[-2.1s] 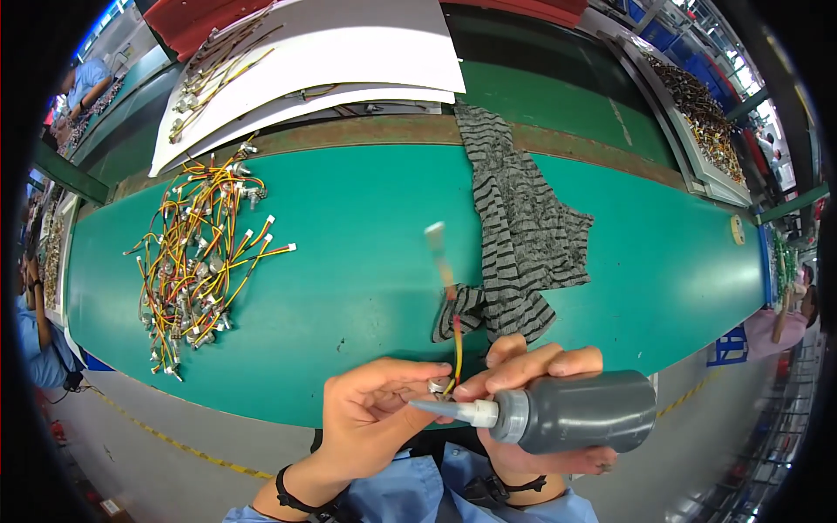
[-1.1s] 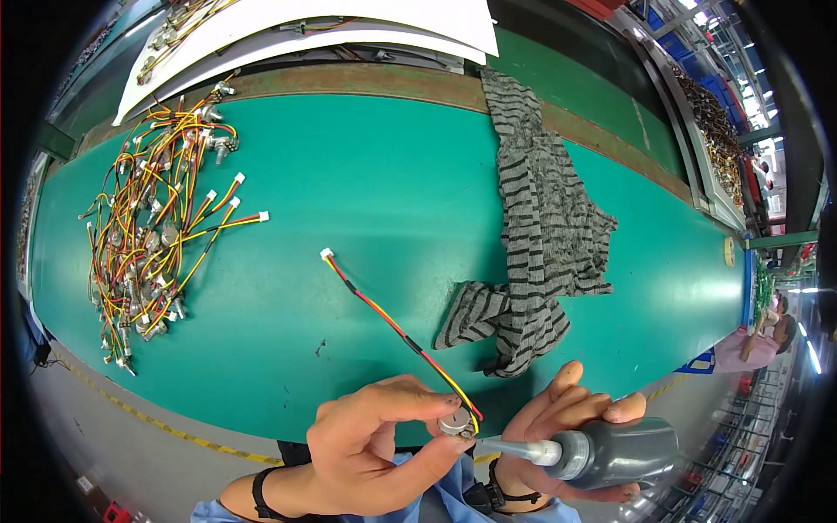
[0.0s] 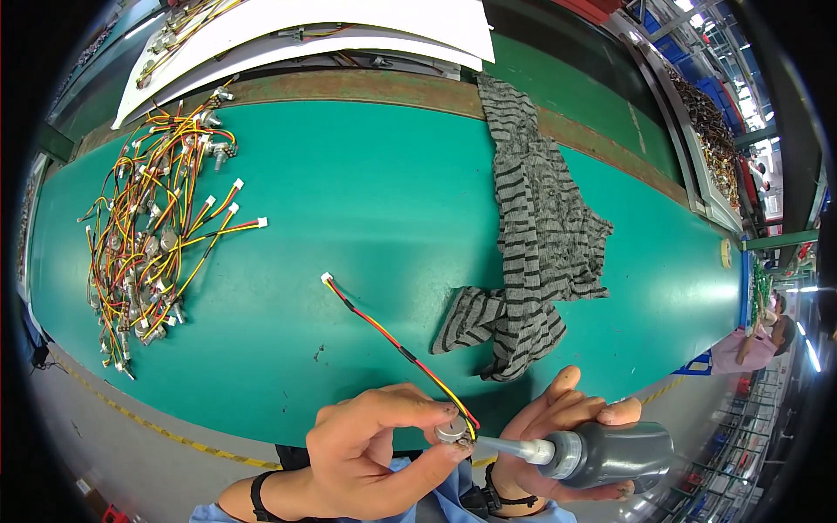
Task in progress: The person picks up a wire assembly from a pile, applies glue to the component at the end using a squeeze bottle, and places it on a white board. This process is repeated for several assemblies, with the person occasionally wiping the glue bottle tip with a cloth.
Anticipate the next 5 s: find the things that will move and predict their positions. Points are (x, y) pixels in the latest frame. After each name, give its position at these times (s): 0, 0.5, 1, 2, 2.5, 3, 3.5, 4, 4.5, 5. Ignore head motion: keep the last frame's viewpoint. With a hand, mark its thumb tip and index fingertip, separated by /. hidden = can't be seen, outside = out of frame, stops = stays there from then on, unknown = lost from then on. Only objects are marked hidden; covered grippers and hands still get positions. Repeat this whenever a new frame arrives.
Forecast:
dark grey glue squeeze bottle: (602, 455) (602, 453) (601, 453) (600, 454) (596, 455) (600, 452) (599, 452) (598, 453) (601, 447) (638, 428)
potentiometer with red, yellow and black wires: (405, 353) (406, 352) (410, 348) (402, 350) (400, 348) (398, 347) (398, 348) (401, 349) (408, 347) (457, 323)
left hand: (446, 450)/(431, 415) (443, 449)/(428, 416) (435, 450)/(423, 416) (435, 445)/(412, 407) (431, 445)/(413, 408) (430, 447)/(411, 409) (428, 448)/(406, 408) (427, 452)/(410, 410) (419, 453)/(408, 409) (461, 418)/(461, 378)
right hand: (634, 493)/(604, 416) (636, 492)/(602, 417) (634, 489)/(601, 417) (629, 499)/(608, 413) (621, 510)/(600, 417) (630, 500)/(598, 413) (623, 503)/(596, 414) (621, 502)/(596, 414) (619, 498)/(597, 410) (641, 464)/(645, 379)

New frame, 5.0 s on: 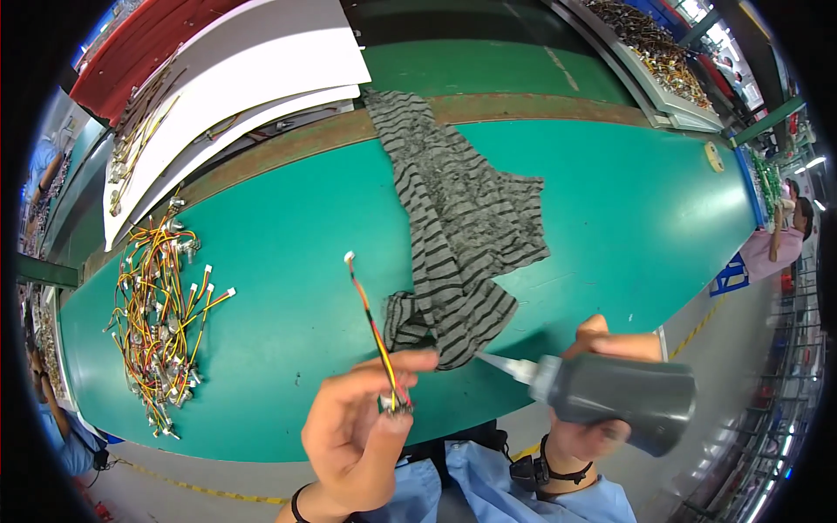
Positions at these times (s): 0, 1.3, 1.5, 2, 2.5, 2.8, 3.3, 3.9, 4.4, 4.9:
dark grey glue squeeze bottle: (608, 392) (577, 416) (571, 422) (570, 418) (574, 425) (584, 428) (562, 497) (566, 496) (561, 492) (558, 489)
potentiometer with red, yellow and black wires: (375, 329) (397, 377) (399, 376) (411, 372) (406, 369) (402, 370) (398, 377) (411, 376) stops
left hand: (401, 411)/(392, 376) (394, 459)/(403, 413) (395, 461)/(405, 413) (403, 461)/(413, 416) (397, 459)/(410, 416) (394, 459)/(406, 418) (420, 466)/(409, 427) (427, 468)/(419, 431) stops
right hand: (611, 436)/(612, 333) (626, 453)/(557, 376) (619, 459)/(550, 380) (621, 456)/(549, 377) (623, 465)/(554, 383) (630, 469)/(564, 384) outside/(596, 452) outside/(605, 426) outside/(616, 433) outside/(611, 434)

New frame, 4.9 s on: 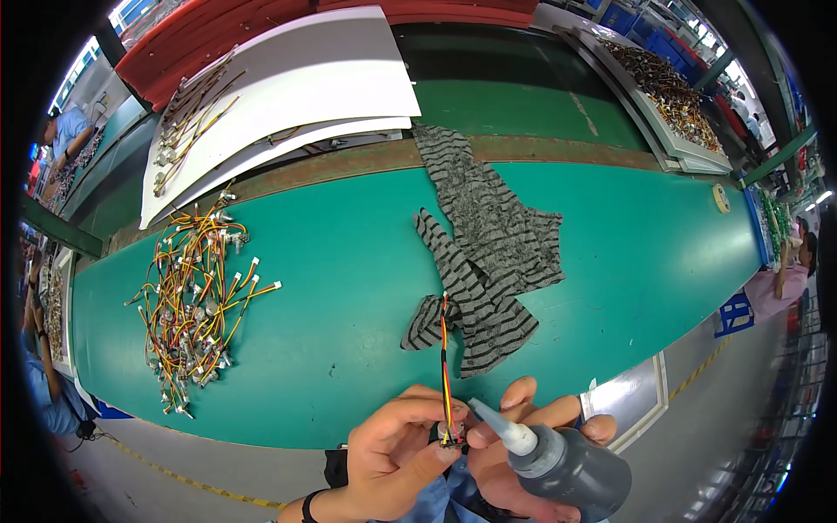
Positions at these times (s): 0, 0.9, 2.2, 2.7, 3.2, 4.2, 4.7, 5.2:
dark grey glue squeeze bottle: (565, 467) (579, 458) (609, 366) (551, 228) (591, 251) (578, 246) (603, 260) (596, 307)
potentiometer with red, yellow and black wires: (445, 366) (435, 361) (384, 300) (251, 148) (192, 85) (198, 96) hidden hidden
left hand: (445, 451)/(446, 414) (437, 444)/(440, 408) (295, 299)/(305, 271) (185, 161)/(195, 139) (169, 106)/(176, 94) (174, 125)/(179, 115) (127, 156)/(127, 156) (212, 398)/(201, 390)
right hand: outside/(609, 418) (586, 470)/(595, 386) (706, 398)/(588, 264) (634, 239)/(521, 173) (635, 247)/(572, 203) (620, 245)/(557, 206) (655, 260)/(564, 213) (661, 293)/(576, 296)

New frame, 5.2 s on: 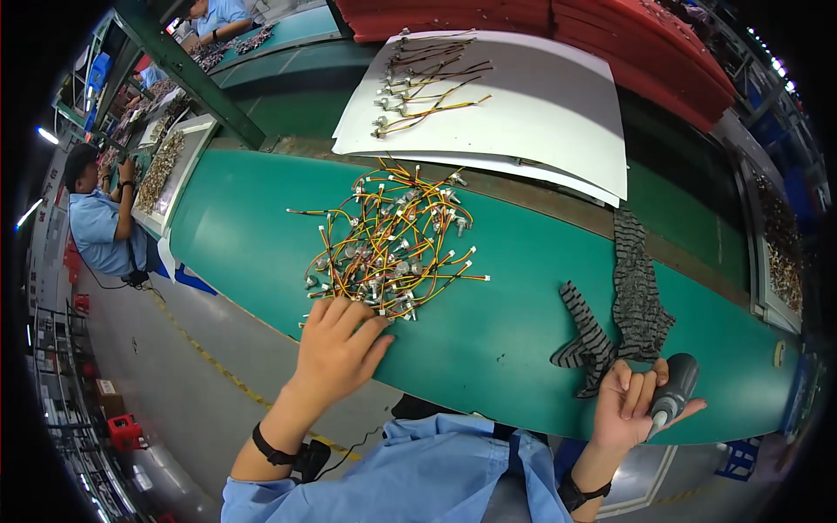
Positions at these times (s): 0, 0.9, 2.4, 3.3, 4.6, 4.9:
dark grey glue squeeze bottle: (674, 388) (666, 410) (650, 426) (632, 437) stops
potentiometer with red, yellow and black wires: hidden (496, 370) (615, 380) (544, 317) hidden (563, 322)
left hand: (383, 336)/(381, 327) (456, 386)/(457, 375) (548, 442)/(562, 432) (538, 404)/(544, 382) unknown
right hand: (706, 399)/(669, 377) (692, 422)/(659, 399) (692, 448)/(638, 409) (641, 474)/(633, 410) (647, 463)/(632, 412) unknown

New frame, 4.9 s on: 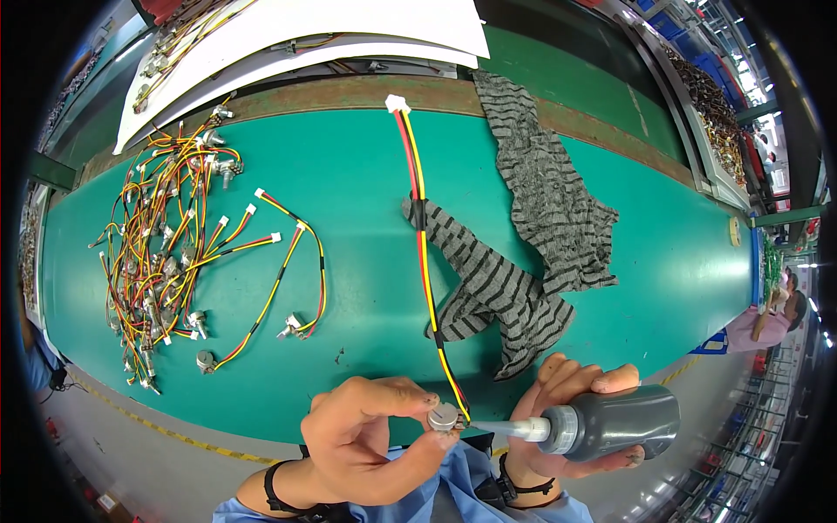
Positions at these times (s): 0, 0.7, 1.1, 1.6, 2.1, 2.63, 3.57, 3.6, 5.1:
left hand: (443, 435)/(422, 400) (436, 434)/(420, 396) (433, 429)/(421, 391) (435, 427)/(423, 390) (431, 430)/(419, 394) (428, 431)/(421, 391) (422, 429)/(418, 390) (421, 429)/(418, 390) (414, 425)/(396, 390)

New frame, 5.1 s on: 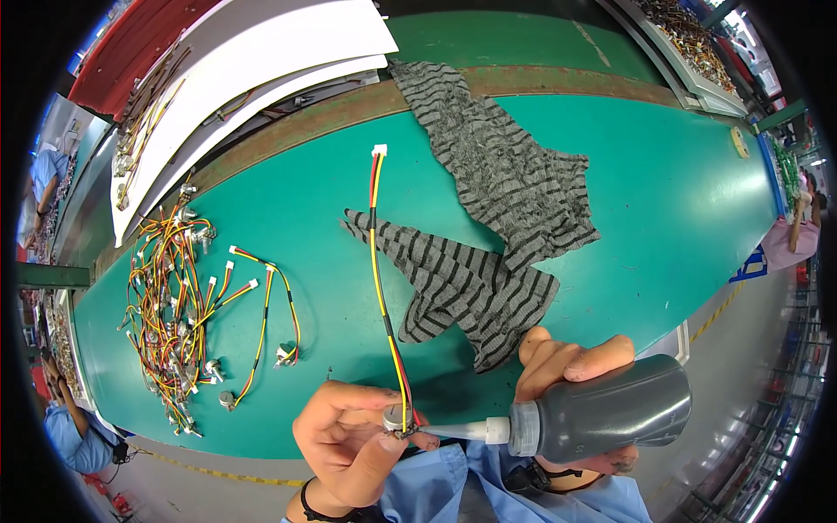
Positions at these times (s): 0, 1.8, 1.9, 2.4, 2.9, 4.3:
dark grey glue squeeze bottle: (595, 413) (595, 416) (595, 416) (590, 410) (660, 397) (658, 319)
potentiometer with red, yellow and black wires: (378, 285) (382, 284) (382, 284) (391, 281) (371, 260) (211, 200)
left hand: (391, 430)/(378, 397) (389, 430)/(378, 401) (387, 429)/(378, 402) (382, 429)/(384, 400) (411, 418)/(404, 388) (146, 346)/(132, 311)
right hand: (639, 479)/(579, 369) (621, 480)/(582, 371) (622, 479)/(584, 370) (616, 478)/(574, 361) (659, 454)/(664, 350) (662, 328)/(650, 287)

